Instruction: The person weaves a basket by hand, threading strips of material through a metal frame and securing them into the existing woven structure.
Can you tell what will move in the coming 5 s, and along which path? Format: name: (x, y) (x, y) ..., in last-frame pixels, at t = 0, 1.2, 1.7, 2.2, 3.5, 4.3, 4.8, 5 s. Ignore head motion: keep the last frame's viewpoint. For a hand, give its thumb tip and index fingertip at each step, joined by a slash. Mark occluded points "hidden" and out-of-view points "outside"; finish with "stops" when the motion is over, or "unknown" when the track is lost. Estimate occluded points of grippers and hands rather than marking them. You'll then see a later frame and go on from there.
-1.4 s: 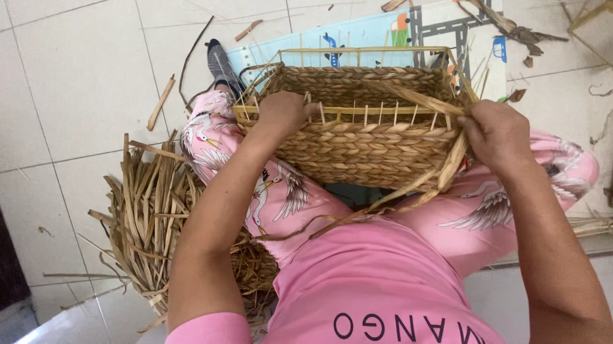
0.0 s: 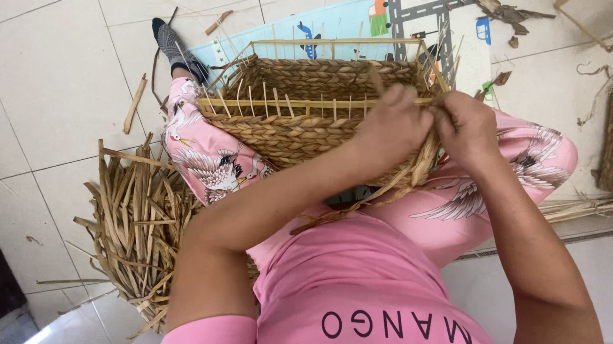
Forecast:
woven basket with metal frame: (321, 113) (319, 118) (319, 117) (314, 120) (306, 120) (318, 117) (312, 117) (312, 118)
thin dried fiber strip: (383, 189) (410, 162) (371, 147) (329, 131) (249, 164) (255, 167) (267, 184) (266, 185)
dried fiber strip: (378, 81) (376, 126) (371, 117) (365, 108) hidden (342, 98) (308, 92) (283, 94)
left hand: (410, 128)/(416, 118) (427, 153)/(420, 146) (389, 124)/(392, 116) (389, 132)/(396, 109) (388, 152)/(384, 142) (364, 141)/(368, 131) (382, 138)/(378, 133) (361, 127)/(358, 124)
right hand: (435, 108)/(436, 103) (431, 103)/(430, 105) (429, 115)/(438, 105) (414, 125)/(418, 116) (411, 112)/(411, 108) (395, 116)/(399, 114) (391, 117)/(392, 115) (383, 120)/(382, 118)

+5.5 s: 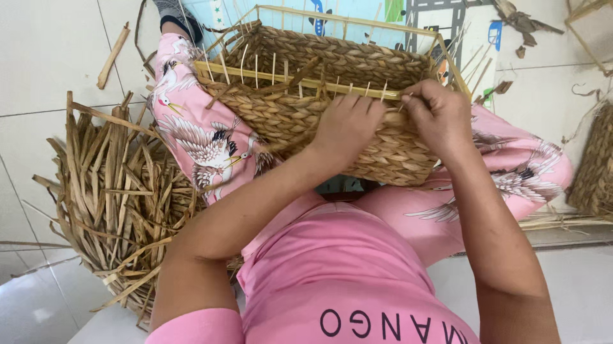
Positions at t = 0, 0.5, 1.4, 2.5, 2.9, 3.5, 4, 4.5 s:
woven basket with metal frame: (328, 96) (330, 95) (330, 93) (335, 104) (347, 98) (352, 93) (363, 86) (365, 83)
thin dried fiber strip: (278, 148) (271, 141) (258, 128) (263, 166) (262, 151) (301, 117) (313, 110) (315, 107)
dried fiber strip: (302, 75) (303, 75) (372, 94) (372, 153) (376, 147) (376, 142) (385, 137) (386, 134)
left hand: (378, 119)/(381, 107) (351, 105)/(354, 96) (385, 104)/(385, 79) (343, 162)/(342, 151) (135, 203)/(142, 198) (148, 188)/(146, 189) (152, 192)/(143, 196) (165, 181)/(165, 187)
right hand: (406, 98)/(407, 95) (379, 110)/(385, 104) (398, 115)/(399, 107) (389, 100)/(393, 97) (412, 93)/(410, 90) (432, 86)/(431, 77) (447, 85)/(439, 87) (450, 81)/(441, 82)

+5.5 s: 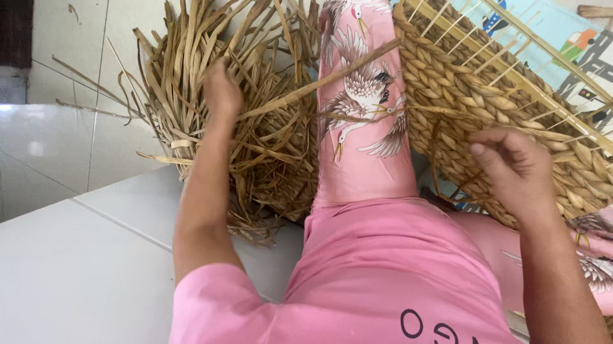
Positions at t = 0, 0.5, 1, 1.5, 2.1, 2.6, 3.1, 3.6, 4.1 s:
woven basket with metal frame: (503, 107) (503, 107) (503, 107) (503, 107) (503, 107) (503, 107) (503, 107) (503, 107) (490, 101)
bundle of dried fiber strips: (206, 91) (207, 98) (206, 98) (204, 94) (216, 93) (220, 99) (211, 102) (220, 100) (220, 100)
long dried fiber strip: hidden hidden hidden hidden (321, 134) (356, 120) (427, 138) (418, 81) (407, 95)
thin dried fiber strip: (441, 111) (441, 111) (441, 111) (441, 111) (441, 111) (441, 111) (441, 111) (417, 110) (399, 110)
left hand: (229, 69)/(224, 57) (223, 92)/(222, 86) (221, 100)/(213, 88) (236, 98)/(229, 96) (286, 135)/(284, 126) (242, 136)/(233, 120) (232, 141)/(222, 122) (506, 148)/(533, 114) (514, 138)/(515, 133)
right hand: (476, 148)/(474, 141) (463, 149)/(460, 143) (466, 148)/(465, 142) (463, 148)/(461, 142) (364, 138)/(363, 131) (468, 101)/(465, 102) (559, 148)/(552, 144) (546, 150)/(537, 144) (542, 143)/(553, 138)

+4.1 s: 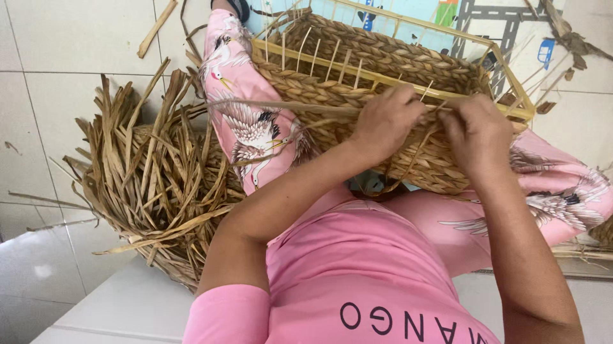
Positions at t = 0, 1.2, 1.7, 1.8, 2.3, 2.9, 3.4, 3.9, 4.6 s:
long dried fiber strip: (316, 109) (319, 108) (316, 107) (317, 108) (323, 112) (312, 162) (308, 154) (295, 90) (357, 42)
thin dried fiber strip: (311, 126) (318, 124) (320, 126) (318, 127) (308, 130) (325, 127) (315, 123) stops
dried fiber strip: (417, 153) (418, 161) (399, 118) (395, 109) (372, 58) (393, 93) hidden hidden hidden
left hand: (421, 118)/(419, 114) (438, 141)/(431, 119) (419, 96)/(421, 91) (416, 97)/(420, 92) (297, 67)/(302, 46) (421, 133)/(425, 124) (385, 112)/(391, 102) (391, 104)/(395, 93) (396, 123)/(397, 116)
right hand: (446, 114)/(453, 107) (450, 102)/(453, 103) (452, 100)/(457, 101) (454, 102)/(460, 99) (429, 107)/(432, 105) (425, 109)/(429, 104) (429, 96)/(430, 92) (429, 100)/(431, 94) (411, 101)/(418, 96)

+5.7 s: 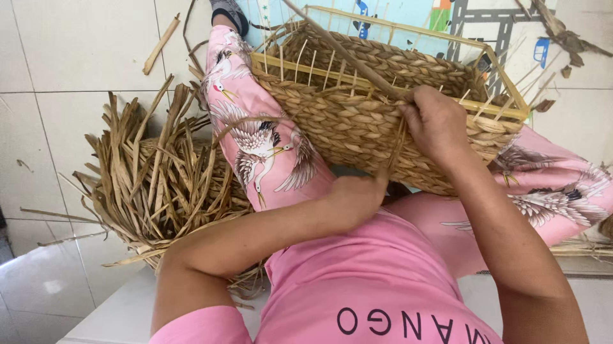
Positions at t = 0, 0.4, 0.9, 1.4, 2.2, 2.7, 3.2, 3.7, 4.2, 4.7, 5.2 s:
long dried fiber strip: (330, 40) (255, 51) (268, 83) (280, 92) (257, 87) (259, 95) (282, 64) (275, 119) (263, 86) (278, 70) (300, 64)
thin dried fiber strip: (278, 119) (266, 114) (254, 135) (251, 139) hidden hidden hidden hidden hidden hidden hidden
dried fiber strip: (395, 153) (374, 151) (377, 165) (388, 136) (382, 134) (379, 133) (369, 133) (359, 132) (355, 137) (351, 142) (348, 146)
left hand: (369, 195)/(376, 168) (389, 110)/(398, 101) (372, 110)/(374, 94) (391, 144)/(380, 120) (339, 99)/(337, 95) (360, 154)/(364, 145) (379, 128)/(378, 120) (360, 98)/(360, 91) (354, 98)/(357, 88) (352, 115)/(345, 101) (316, 185)/(317, 177)
right hand: (401, 106)/(410, 102) (405, 118)/(411, 107) (392, 120)/(388, 108) (398, 100)/(397, 95) (378, 112)/(382, 104) (389, 101)/(399, 100) (384, 99)/(392, 90) (387, 96)/(388, 93) (384, 96)/(385, 93) (370, 102)/(379, 103) (374, 101)/(384, 100)

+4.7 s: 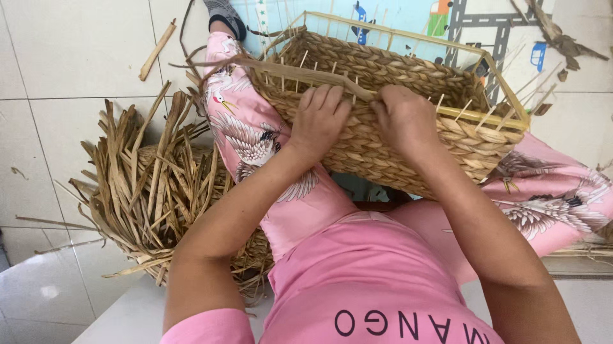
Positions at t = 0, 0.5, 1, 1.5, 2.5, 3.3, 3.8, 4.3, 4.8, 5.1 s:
woven basket with metal frame: (383, 105) (385, 106) (385, 105) (388, 95) (384, 97) (387, 88) (388, 86) (385, 91) (392, 87) (393, 87)
long dried fiber strip: (278, 70) (301, 63) (314, 58) (470, 63) (454, 40) (313, 68) (294, 11) (286, 31) (287, 31) (353, 93)
dried fiber strip: (353, 142) (349, 146) (321, 179) (324, 174) (322, 177) (322, 166) (324, 168) (321, 169) (320, 170) (313, 185)
left hand: (354, 115)/(346, 101) (317, 186)/(318, 177) (362, 110)/(353, 86) (381, 96)/(384, 88) (365, 93)/(350, 93) (270, 16)/(263, 12) (373, 76)/(349, 80) (401, 66)/(376, 94) (344, 39)/(338, 41) (352, 131)/(354, 118)
right hand: (372, 102)/(382, 102) (377, 100)/(387, 100) (374, 105)/(379, 103) (386, 106)/(397, 96) (378, 120)/(385, 113) (397, 123)/(408, 110) (380, 122)/(380, 95) (387, 93)/(378, 85) (370, 103)/(375, 96) (366, 142)/(376, 131)

